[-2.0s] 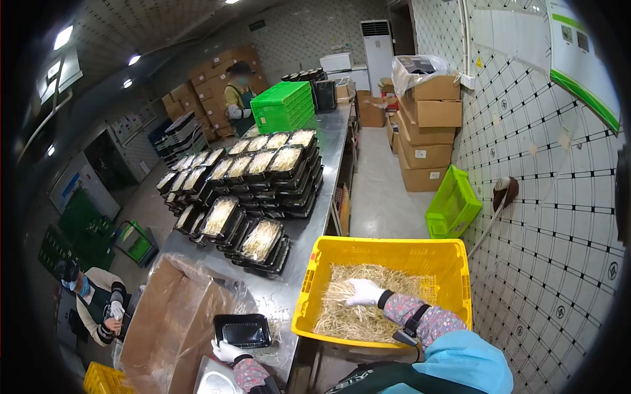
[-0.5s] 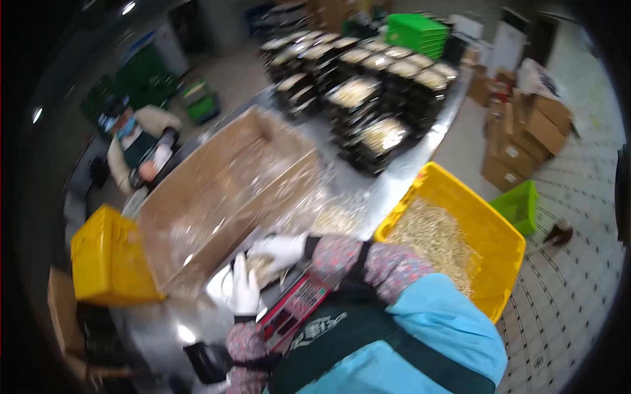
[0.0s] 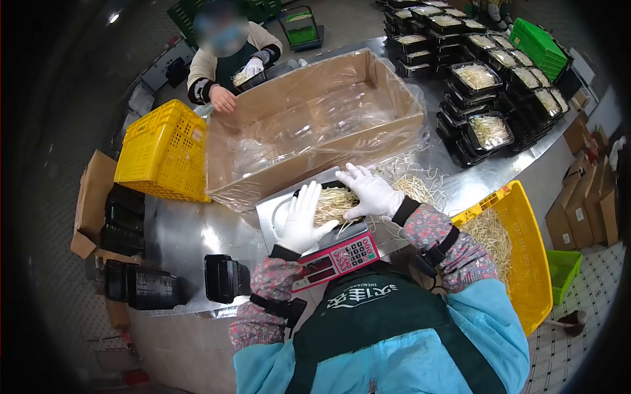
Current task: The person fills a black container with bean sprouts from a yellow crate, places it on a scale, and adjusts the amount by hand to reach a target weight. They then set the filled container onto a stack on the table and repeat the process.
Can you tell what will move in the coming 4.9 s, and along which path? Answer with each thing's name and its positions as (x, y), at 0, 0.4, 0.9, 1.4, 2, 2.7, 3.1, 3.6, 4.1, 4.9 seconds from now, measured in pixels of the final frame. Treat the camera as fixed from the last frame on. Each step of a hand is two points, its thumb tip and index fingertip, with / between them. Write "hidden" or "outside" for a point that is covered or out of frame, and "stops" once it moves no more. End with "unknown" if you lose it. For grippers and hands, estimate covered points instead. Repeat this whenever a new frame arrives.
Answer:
handful of bean sprouts: (333, 203) (323, 191) hidden hidden (303, 196) stops
bundle of bean sprouts: hidden hidden hidden hidden hidden hidden hidden (469, 323) (522, 299) (511, 276)
left hand: (331, 223)/(318, 187) (326, 204)/(309, 181) (323, 198)/(317, 182) (326, 203)/(324, 186) (394, 211)/(394, 184) (486, 305)/(474, 298) (482, 305)/(469, 304) (481, 305)/(464, 300) (517, 296)/(508, 303) (489, 239)/(483, 242)
right hand: (349, 216)/(341, 173) (345, 188)/(341, 162) (306, 210)/(313, 179) (301, 197)/(316, 172) (522, 240)/(538, 230) (487, 302)/(489, 310) (484, 304)/(472, 318) (480, 308)/(472, 314) (517, 302)/(526, 301) (500, 265)/(512, 283)

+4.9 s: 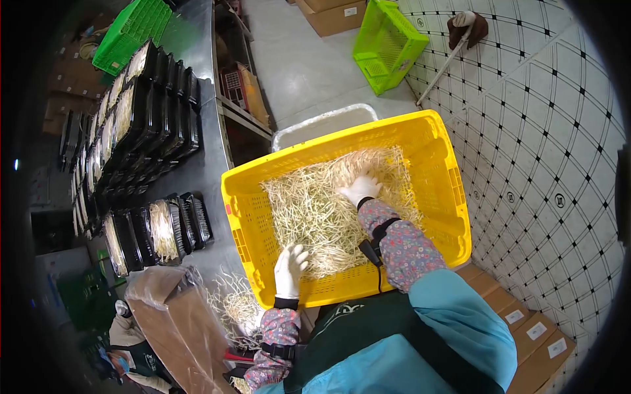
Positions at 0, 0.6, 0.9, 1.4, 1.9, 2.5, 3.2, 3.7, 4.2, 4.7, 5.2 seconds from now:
bundle of bean sprouts: (359, 167) (320, 220) (327, 222) (330, 218) (325, 217) (336, 180) (316, 235) (315, 232) (252, 273) outside (239, 389)
left hand: (285, 251)/(293, 243) (299, 255)/(273, 234) (317, 252)/(304, 205) (316, 245)/(308, 235) (317, 239)/(303, 197) (323, 246)/(323, 225) (298, 284)/(288, 271) (294, 327)/(286, 320) outside/(249, 393) outside (249, 393)/(239, 393)
right hand: (337, 190)/(370, 164) (346, 224)/(332, 181) (353, 239)/(334, 195) (350, 205)/(350, 200) (345, 226)/(326, 184) (354, 185)/(357, 180) (333, 249)/(321, 210) (326, 242)/(321, 221) (271, 286)/(253, 270) outside (237, 383)/(228, 383)

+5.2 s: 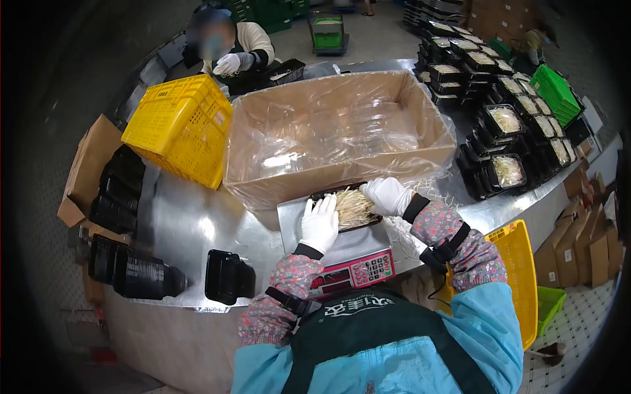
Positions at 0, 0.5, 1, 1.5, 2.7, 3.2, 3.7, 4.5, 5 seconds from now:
bundle of bean sprouts: (355, 205) (411, 188) (353, 196) (377, 192) (388, 188) (378, 175) (399, 174) (423, 196) (423, 196)
left hand: (335, 213)/(332, 197) (314, 213)/(318, 198) (324, 199)/(310, 177) (338, 214)/(335, 197) (339, 213)/(335, 194) (328, 203)/(319, 178) (321, 217)/(321, 203) (357, 217)/(353, 194) (313, 212)/(304, 194)
right hand: (373, 208)/(372, 194) (423, 199)/(419, 182) (373, 197)/(366, 179) (399, 197)/(392, 179) (400, 194)/(393, 173) (388, 186)/(382, 168) (407, 189)/(405, 165) (381, 206)/(384, 203) (353, 198)/(350, 191)

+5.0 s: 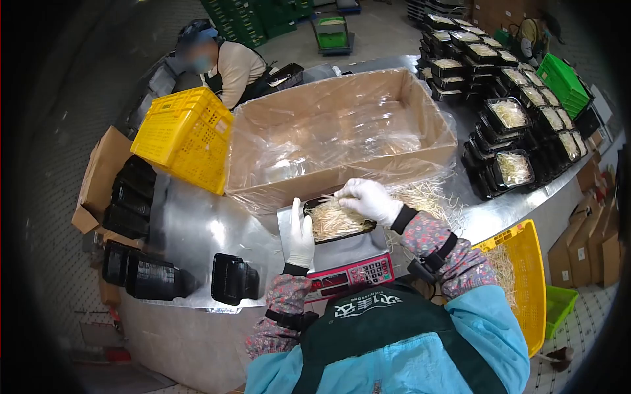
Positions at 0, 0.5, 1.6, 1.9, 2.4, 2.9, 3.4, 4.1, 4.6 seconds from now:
clear plastic lid: hidden hidden hidden hidden (381, 145) (399, 133) (329, 208) (337, 215) (338, 218)
left hand: (307, 218)/(297, 200) (329, 221)/(325, 206) (349, 222)/(342, 200) (354, 224)/(346, 197) (306, 233)/(297, 214) (292, 237)/(283, 222) (284, 189)/(286, 179) (305, 210)/(305, 205) (305, 215)/(303, 211)
right hand: (343, 204)/(341, 197) (335, 228)/(328, 207) (336, 218)/(343, 194) (347, 202)/(347, 175) (375, 144)/(382, 137) (390, 121)/(397, 124) (368, 194)/(350, 188) (354, 191)/(359, 189) (359, 192)/(363, 196)

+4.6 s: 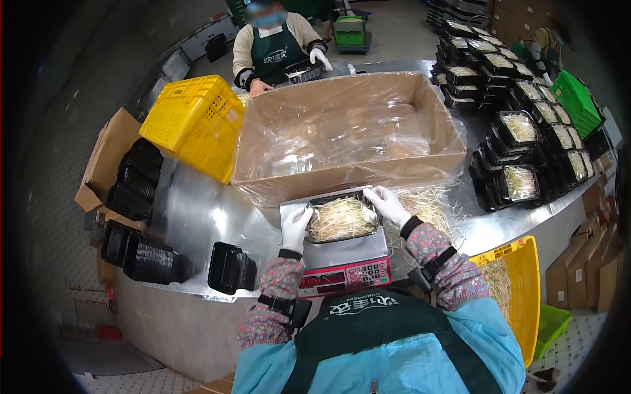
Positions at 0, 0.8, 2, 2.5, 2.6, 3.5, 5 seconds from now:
black plastic tray: (341, 219) (345, 215) (343, 213) (343, 215) (344, 215) (343, 218) (533, 167)
clear plastic lid: (341, 217) (345, 214) (343, 211) (343, 213) (344, 213) (343, 216) (534, 165)
left hand: (308, 210)/(307, 206) (330, 242)/(325, 226) (326, 235)/(323, 232) (331, 242)/(326, 236) (331, 244)/(327, 236) (312, 231)/(311, 233) (374, 216)/(379, 211)
right hand: (365, 192)/(367, 197) (382, 223)/(378, 219) (364, 224)/(367, 218) (371, 224)/(370, 215) (381, 222)/(379, 213) (371, 213)/(378, 212) (546, 171)/(559, 176)

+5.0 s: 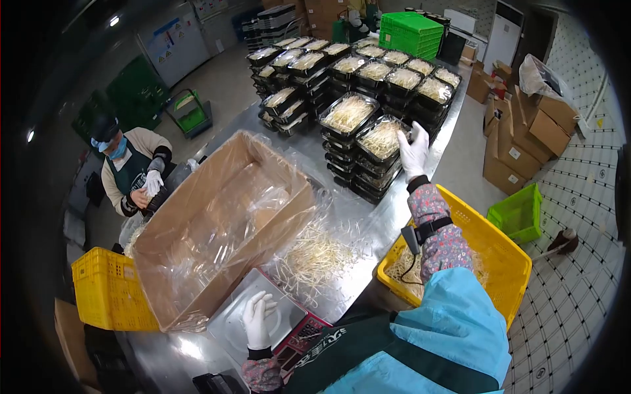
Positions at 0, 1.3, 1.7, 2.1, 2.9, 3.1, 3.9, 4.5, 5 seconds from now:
black plastic tray: (210, 385) (213, 393) (177, 373) (268, 277) (327, 247) stops
left hand: (261, 302)/(264, 294) (223, 390)/(221, 392) (190, 377)/(186, 377) (270, 301)/(272, 292) (414, 287)/(430, 258) (415, 292)/(439, 264) (432, 262)/(433, 243) (443, 267)/(455, 239) (425, 296)/(445, 264)
right hand: (397, 133)/(416, 123) (261, 309)/(249, 284) (238, 338)/(224, 317) (313, 301)/(314, 278) (439, 299)/(454, 274) (427, 302)/(441, 271) (480, 269)/(485, 266) (462, 268)/(472, 255) (444, 304)/(458, 272)

